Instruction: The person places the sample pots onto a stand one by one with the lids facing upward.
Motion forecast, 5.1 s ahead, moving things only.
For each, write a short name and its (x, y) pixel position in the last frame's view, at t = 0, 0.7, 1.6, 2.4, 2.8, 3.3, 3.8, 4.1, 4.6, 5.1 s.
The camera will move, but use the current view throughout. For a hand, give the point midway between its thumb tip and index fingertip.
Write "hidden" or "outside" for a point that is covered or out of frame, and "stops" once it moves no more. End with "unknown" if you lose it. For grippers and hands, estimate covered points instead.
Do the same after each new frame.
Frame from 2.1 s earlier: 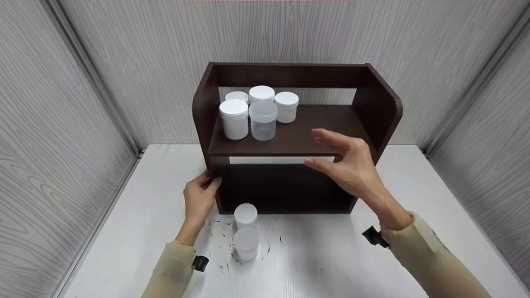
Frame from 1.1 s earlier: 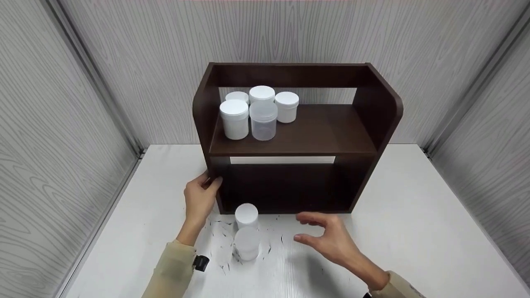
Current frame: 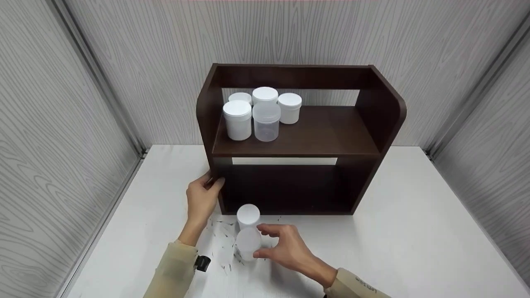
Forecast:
translucent sample pot: (248, 245) (249, 244) (255, 246) (258, 247) (259, 247) (267, 247) (280, 242) (290, 236) (301, 221) (309, 197)
right hand: (251, 236) (247, 236) (254, 237) (256, 238) (256, 239) (265, 235) (279, 230) (288, 225) (299, 210) (307, 187)

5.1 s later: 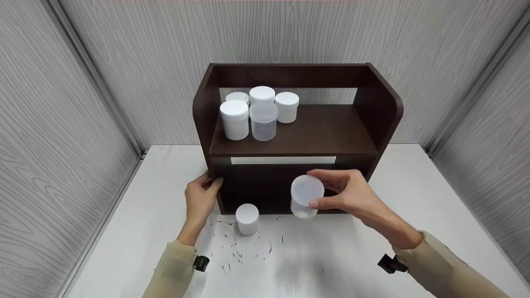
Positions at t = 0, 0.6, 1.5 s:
translucent sample pot: (306, 196) (307, 164) (298, 126)
right hand: (305, 185) (307, 150) (295, 111)

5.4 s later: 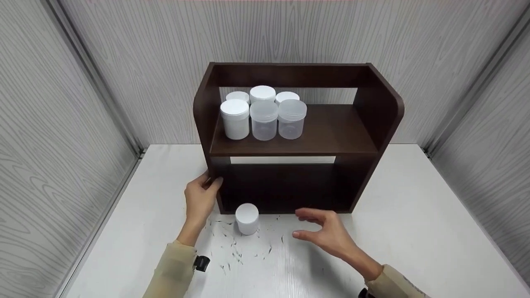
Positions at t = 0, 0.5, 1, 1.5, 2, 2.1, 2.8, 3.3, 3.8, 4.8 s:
tall white sample pot: (247, 219) (247, 219) (247, 219) (246, 219) (247, 219) (248, 219) (251, 224) (257, 230) (259, 230) (273, 226)
right hand: (291, 219) (274, 221) (260, 215) (247, 210) (246, 210) (246, 211) (248, 216) (255, 221) (257, 221) (270, 217)

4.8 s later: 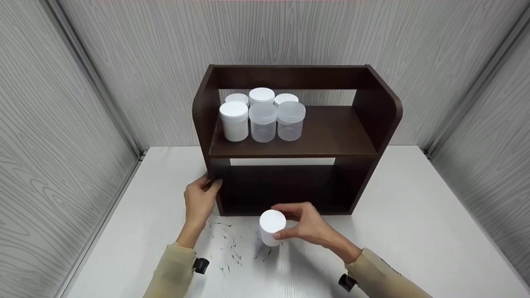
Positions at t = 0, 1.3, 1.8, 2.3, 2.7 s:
tall white sample pot: (272, 228) (302, 208) (311, 192) (318, 168) (326, 135)
right hand: (270, 218) (299, 197) (309, 180) (316, 153) (323, 119)

